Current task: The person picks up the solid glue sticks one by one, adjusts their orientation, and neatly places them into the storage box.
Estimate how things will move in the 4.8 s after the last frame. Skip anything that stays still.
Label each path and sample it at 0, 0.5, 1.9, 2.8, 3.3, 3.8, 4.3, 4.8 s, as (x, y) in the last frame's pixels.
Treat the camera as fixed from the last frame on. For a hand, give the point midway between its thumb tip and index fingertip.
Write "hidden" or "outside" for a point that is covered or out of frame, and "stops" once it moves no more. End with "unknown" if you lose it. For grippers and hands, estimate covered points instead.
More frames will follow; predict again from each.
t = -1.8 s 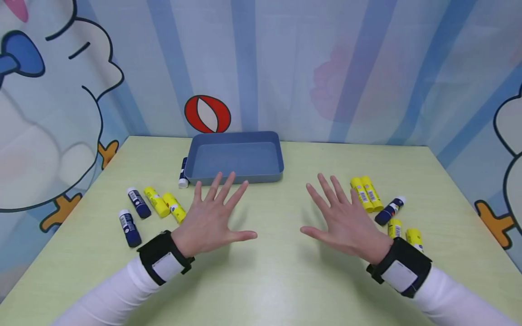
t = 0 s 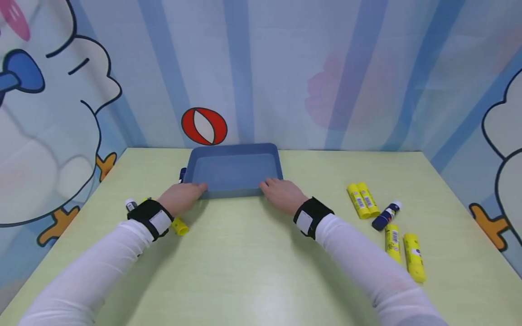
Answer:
blue plastic tray: (233, 170) (248, 177) (294, 210) stops
left hand: (206, 192) (216, 200) (253, 237) (253, 214) (240, 199) (240, 205) stops
right hand: (266, 188) (282, 198) (334, 238) (334, 242) (334, 242) (334, 242) (328, 224) (357, 176)

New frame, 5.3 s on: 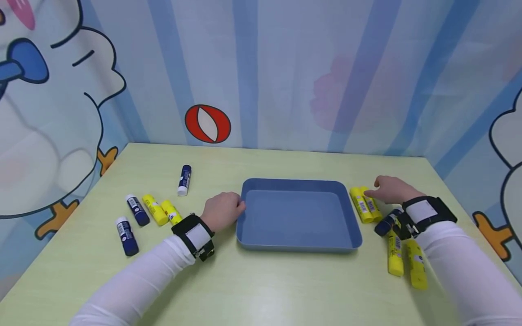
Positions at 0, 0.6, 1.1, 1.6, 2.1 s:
yellow glue stick: (371, 205) (371, 204) (370, 203) (369, 190) (327, 190)
right hand: (362, 190) (361, 199) (359, 199) (358, 186) (318, 183)

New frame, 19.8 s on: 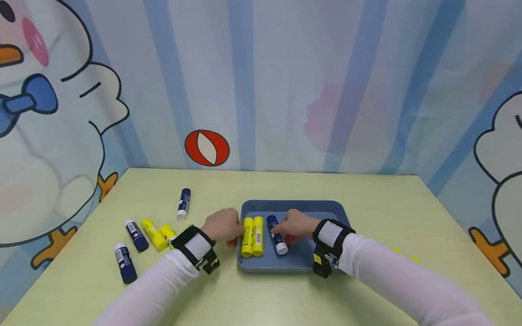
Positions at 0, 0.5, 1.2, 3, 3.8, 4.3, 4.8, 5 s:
yellow glue stick: (414, 261) (414, 261) (414, 261) (414, 261) (421, 274) (395, 227) (348, 210) (339, 210)
left hand: (241, 230) (242, 229) (242, 230) (243, 230) (243, 230) (242, 230) (242, 222) (244, 209)
right hand: (276, 230) (270, 231) (268, 230) (406, 258) (406, 261) (385, 215) (346, 199) (339, 199)

